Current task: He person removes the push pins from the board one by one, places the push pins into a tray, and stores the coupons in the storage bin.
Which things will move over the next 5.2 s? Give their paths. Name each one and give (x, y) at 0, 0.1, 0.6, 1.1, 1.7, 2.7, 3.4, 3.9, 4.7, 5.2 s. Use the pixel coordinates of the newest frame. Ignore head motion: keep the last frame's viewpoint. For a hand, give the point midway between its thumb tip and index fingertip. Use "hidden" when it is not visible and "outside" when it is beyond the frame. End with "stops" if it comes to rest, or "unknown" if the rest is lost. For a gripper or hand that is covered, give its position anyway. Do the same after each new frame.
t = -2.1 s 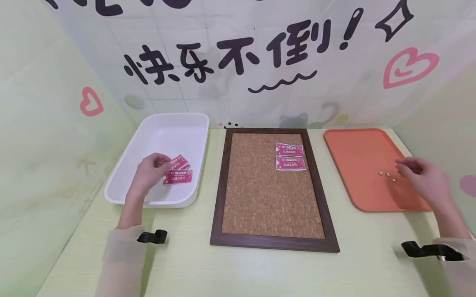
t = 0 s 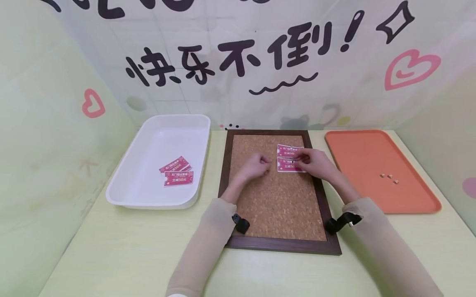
pink coupon: (291, 166) (291, 166) (289, 166) (288, 166) (287, 166) (288, 165) (281, 159) (256, 150) (205, 144) (187, 151)
small metal push pin: (292, 161) (292, 161) (291, 160) (290, 160) (290, 160) (292, 160) (301, 158) (318, 159) (358, 160) (377, 165)
left hand: (271, 165) (274, 165) (280, 166) (278, 167) (277, 168) (276, 167) (268, 162) (243, 153) (193, 151) (175, 160)
right hand: (296, 162) (295, 161) (293, 160) (292, 161) (293, 161) (295, 162) (304, 160) (321, 159) (361, 158) (382, 164)

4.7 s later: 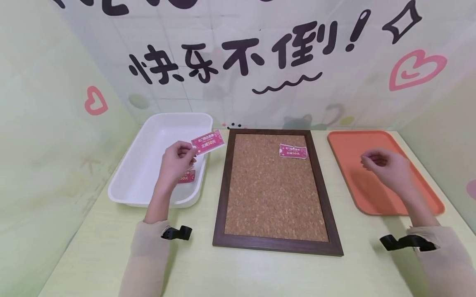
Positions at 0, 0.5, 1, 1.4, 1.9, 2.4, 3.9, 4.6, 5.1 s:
pink coupon: (207, 143) (190, 150) (181, 157) (181, 162) (179, 167) stops
small metal push pin: (362, 161) (381, 167) (397, 169) (399, 176) stops
left hand: (195, 150) (177, 158) (169, 166) (168, 170) (169, 175) (167, 176) (165, 155) (192, 154) (221, 156)
right hand: (365, 159) (386, 165) (404, 170) (408, 176) (404, 177) (403, 177) (400, 156) (368, 150) (334, 155)

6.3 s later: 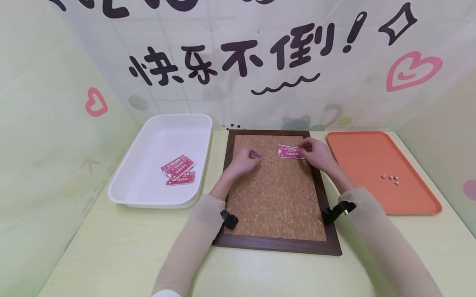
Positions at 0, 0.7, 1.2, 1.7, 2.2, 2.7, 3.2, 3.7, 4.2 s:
left hand: (262, 159) (276, 155) (280, 153) stops

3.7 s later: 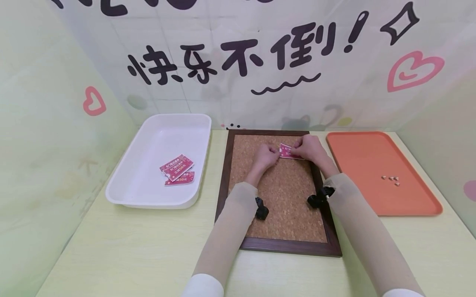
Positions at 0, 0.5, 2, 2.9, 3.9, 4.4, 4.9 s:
pink coupon: (289, 153) (290, 153) (267, 146) (246, 141) (201, 147) (186, 153) (178, 159)
small metal push pin: (292, 148) (293, 148) (303, 149) (326, 152) (368, 159) (382, 170) (386, 179)
left hand: (281, 155) (280, 155) (258, 150) (231, 146) (186, 154) (171, 161) (163, 166)
right hand: (295, 152) (296, 151) (306, 150) (329, 153) (373, 160) (386, 172) (390, 181)

